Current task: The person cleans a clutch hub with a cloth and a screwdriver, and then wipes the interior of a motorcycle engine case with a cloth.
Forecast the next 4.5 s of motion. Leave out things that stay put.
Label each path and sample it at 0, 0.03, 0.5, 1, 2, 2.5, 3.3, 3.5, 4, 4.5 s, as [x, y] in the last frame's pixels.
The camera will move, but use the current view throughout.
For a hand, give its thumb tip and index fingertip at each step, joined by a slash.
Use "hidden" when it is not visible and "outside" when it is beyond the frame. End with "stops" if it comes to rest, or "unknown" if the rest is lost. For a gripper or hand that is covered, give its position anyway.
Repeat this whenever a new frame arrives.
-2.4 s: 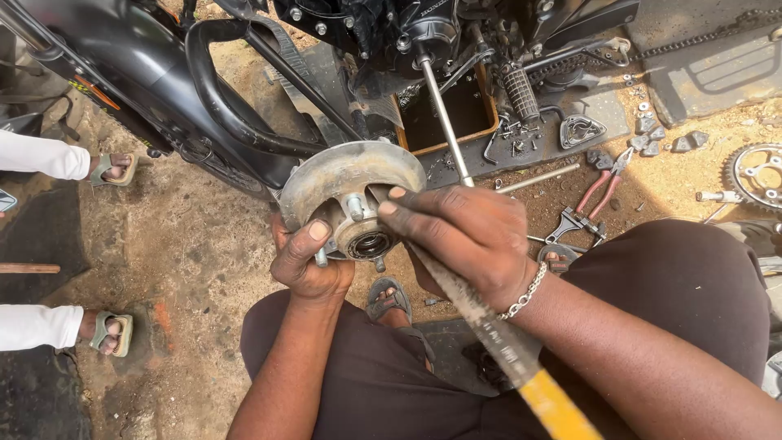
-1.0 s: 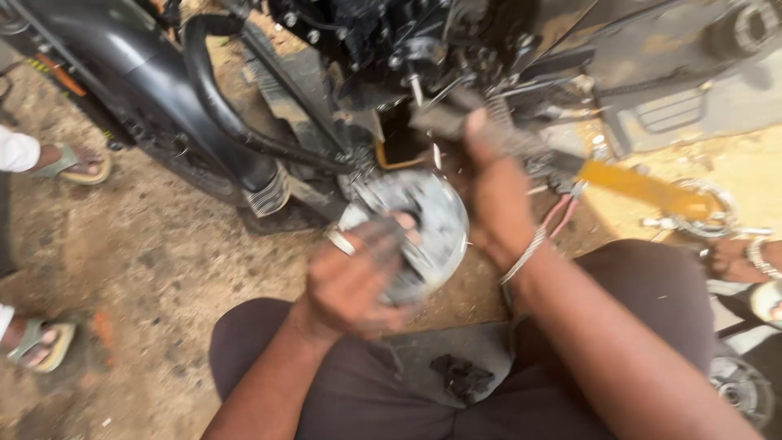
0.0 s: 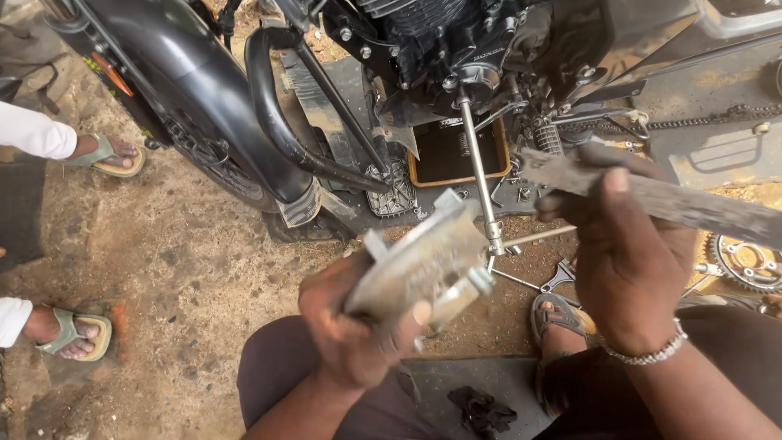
round metal hub with four studs: [422, 266] [418, 261] [444, 220] [441, 246] [436, 236] [436, 236] [426, 235] [430, 229] [431, 227] [419, 219]
yellow and grey hacksaw blade: [666, 202] [666, 204] [630, 243] [654, 217] [664, 265] [675, 265] [657, 250] [655, 262] [645, 281] [667, 272]
left hand: [417, 318]/[416, 271] [409, 300]/[415, 263] [410, 213]/[419, 243] [434, 238]/[431, 250] [422, 254]/[417, 233] [417, 266]/[413, 230] [411, 257]/[406, 227] [409, 251]/[405, 223] [408, 239]/[403, 218] [352, 209]/[390, 213]
right hand: [621, 180]/[589, 166] [622, 187]/[594, 172] [539, 248]/[562, 222] [502, 249]/[516, 234] [498, 260]/[512, 248] [503, 263]/[521, 249] [508, 261]/[519, 247] [484, 281]/[501, 265] [466, 286]/[482, 271] [627, 276]/[641, 246]

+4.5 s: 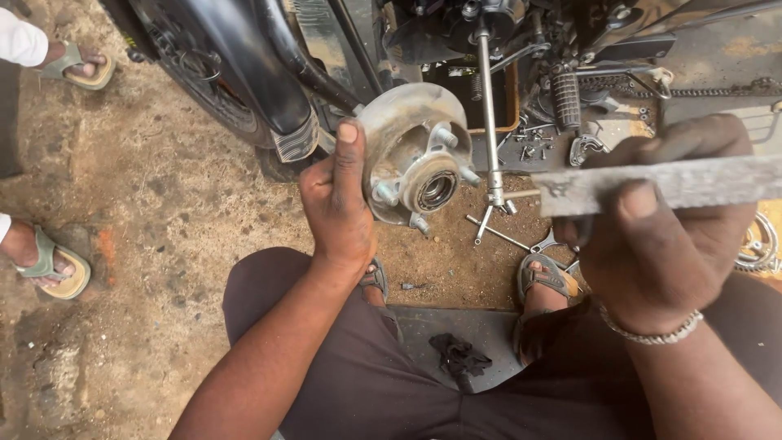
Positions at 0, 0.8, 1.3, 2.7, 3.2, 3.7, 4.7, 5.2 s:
round metal hub with four studs: [413, 156] [428, 152] [521, 148] [386, 120] [412, 118] [418, 120] [424, 119] [431, 112]
yellow and grey hacksaw blade: [672, 186] [599, 134] [673, 164] [564, 222] [582, 195] [588, 198] [578, 205] [583, 282]
left hand: [343, 141]/[384, 151] [329, 134]/[380, 115] [474, 188]/[491, 158] [375, 130]/[377, 108] [407, 132]/[408, 139] [417, 133]/[416, 124] [423, 133]/[420, 138] [416, 151]/[417, 137]
right hand: [629, 193]/[646, 162] [625, 120]/[590, 117] [610, 99]/[566, 102] [462, 205]/[471, 183] [450, 187]/[472, 177] [458, 190]/[479, 182] [448, 186]/[473, 185] [459, 197]/[479, 190]

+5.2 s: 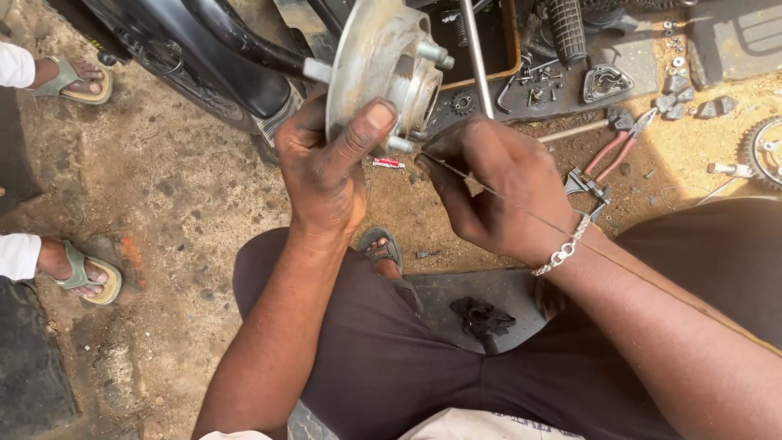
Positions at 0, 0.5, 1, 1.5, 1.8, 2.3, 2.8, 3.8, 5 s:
round metal hub with four studs: [384, 73] [379, 74] [336, 74] [340, 80] [335, 93] [366, 119] [385, 111] [275, 41] [289, 57]
yellow and grey hacksaw blade: [580, 242] [563, 246] [569, 227] [581, 286] [592, 216] [566, 107] [565, 124] [618, 119] [562, 249]
left hand: [372, 122]/[375, 105] [381, 121]/[379, 107] [305, 116]/[310, 80] [323, 161]/[301, 104] [329, 158]/[314, 121] [362, 150]/[353, 114] [384, 165]/[371, 123] [293, 148]/[273, 57] [205, 155]/[264, 67]
right hand: [435, 165]/[453, 154] [420, 174]/[435, 165] [409, 175]/[434, 162] [421, 179]/[435, 178] [430, 157]/[459, 160] [450, 134]/[453, 143] [459, 125]/[452, 144] [411, 115]/[421, 87] [367, 202]/[361, 150]

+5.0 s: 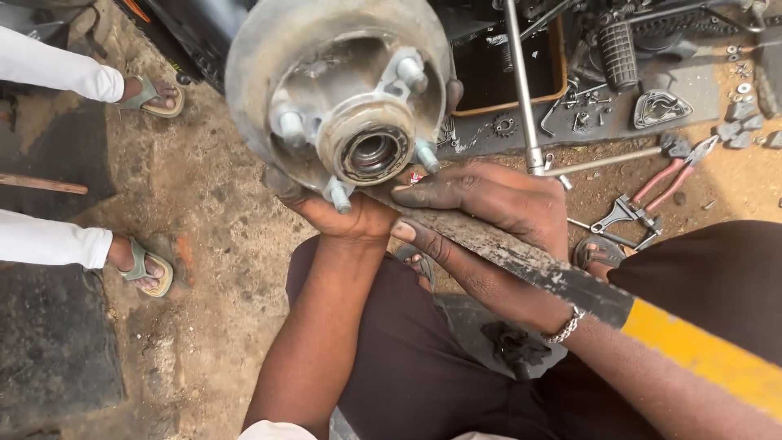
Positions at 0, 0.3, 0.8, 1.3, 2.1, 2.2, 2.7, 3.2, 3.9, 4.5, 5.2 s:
round metal hub with four studs: [340, 95] [339, 96] [351, 109] [377, 106] [396, 135] [394, 136] [404, 142] [409, 148] [405, 137] [397, 129] [399, 121]
yellow and grey hacksaw blade: [586, 293] [586, 328] [590, 299] [562, 333] [577, 250] [579, 242] [581, 262] [591, 235] [598, 189] [612, 212] [644, 223]
left hand: [260, 179]/[316, 103] [266, 187]/[308, 131] [308, 182]/[330, 121] [345, 188]/[338, 117] [345, 137]/[353, 113] [349, 137]/[359, 114] [364, 141]/[381, 116] [373, 152]/[393, 133] [373, 146]/[390, 117] [364, 137]/[381, 109] [344, 118]/[391, 92]
right hand: [404, 234]/[403, 188] [400, 239]/[404, 195] [429, 200]/[428, 182] [429, 213]/[418, 188] [441, 182]/[436, 172] [439, 189]/[438, 182] [444, 193]/[444, 197] [451, 187]/[445, 190] [452, 190]/[454, 180] [447, 195]/[448, 183] [484, 179]/[491, 163]

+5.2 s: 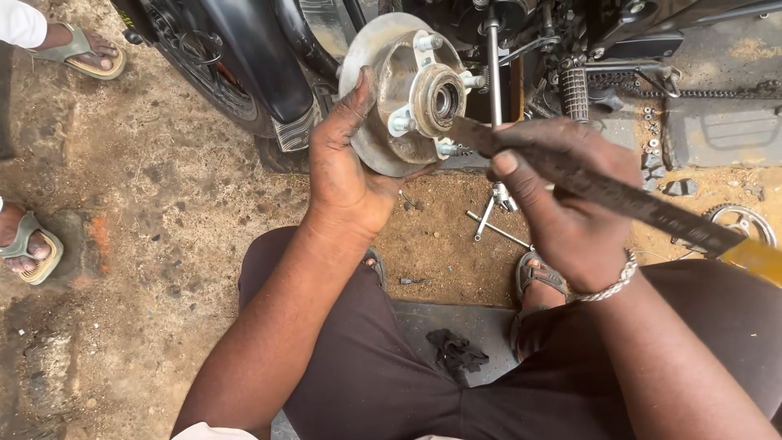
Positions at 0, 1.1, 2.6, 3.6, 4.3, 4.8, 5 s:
round metal hub with four studs: [406, 95] [419, 98] [440, 114] [444, 125] [472, 159] [467, 150] [459, 143]
yellow and grey hacksaw blade: [641, 205] [568, 288] [519, 299] [612, 345] [669, 177] [670, 175] [708, 177]
left hand: [356, 78]/[397, 68] [373, 80]/[410, 74] [381, 89]/[429, 85] [394, 118]/[434, 107] [434, 139]/[463, 152] [426, 131]/[453, 157] [398, 123]/[435, 118]
right hand: [494, 156]/[501, 142] [479, 164]/[479, 155] [460, 196]/[446, 185] [483, 219]/[491, 196] [532, 197]/[534, 174] [544, 184]/[550, 159] [573, 177]/[579, 156]

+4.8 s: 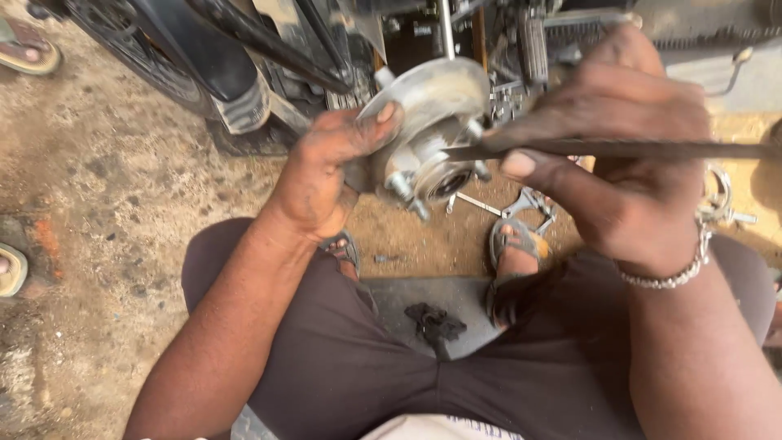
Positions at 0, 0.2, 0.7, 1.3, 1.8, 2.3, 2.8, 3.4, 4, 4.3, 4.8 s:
round metal hub with four studs: [425, 132] [417, 125] [404, 153] [396, 139] [413, 137] [404, 143] [431, 177] [373, 110] [375, 108] [367, 104] [375, 109]
yellow and grey hacksaw blade: [629, 149] [667, 149] [705, 137] [715, 135] [727, 142] [737, 205] [743, 161] [687, 187] [630, 271] [529, 293] [499, 293]
left hand: [378, 113]/[412, 139] [348, 107]/[391, 98] [319, 131]/[382, 106] [302, 109]/[384, 83] [328, 103]/[405, 84] [332, 115]/[381, 105] [406, 153]/[433, 167] [297, 84]/[353, 72] [285, 74]/[355, 61] [282, 75]/[356, 56] [292, 76]/[366, 59]
right hand: [502, 165]/[507, 138] [532, 156]/[537, 133] [529, 174]/[518, 155] [530, 149]/[519, 121] [535, 147]/[535, 118] [476, 179]/[478, 157] [482, 218]/[471, 190] [468, 182]/[462, 161] [461, 203]/[442, 184] [437, 196]/[409, 191] [424, 205]/[395, 197]

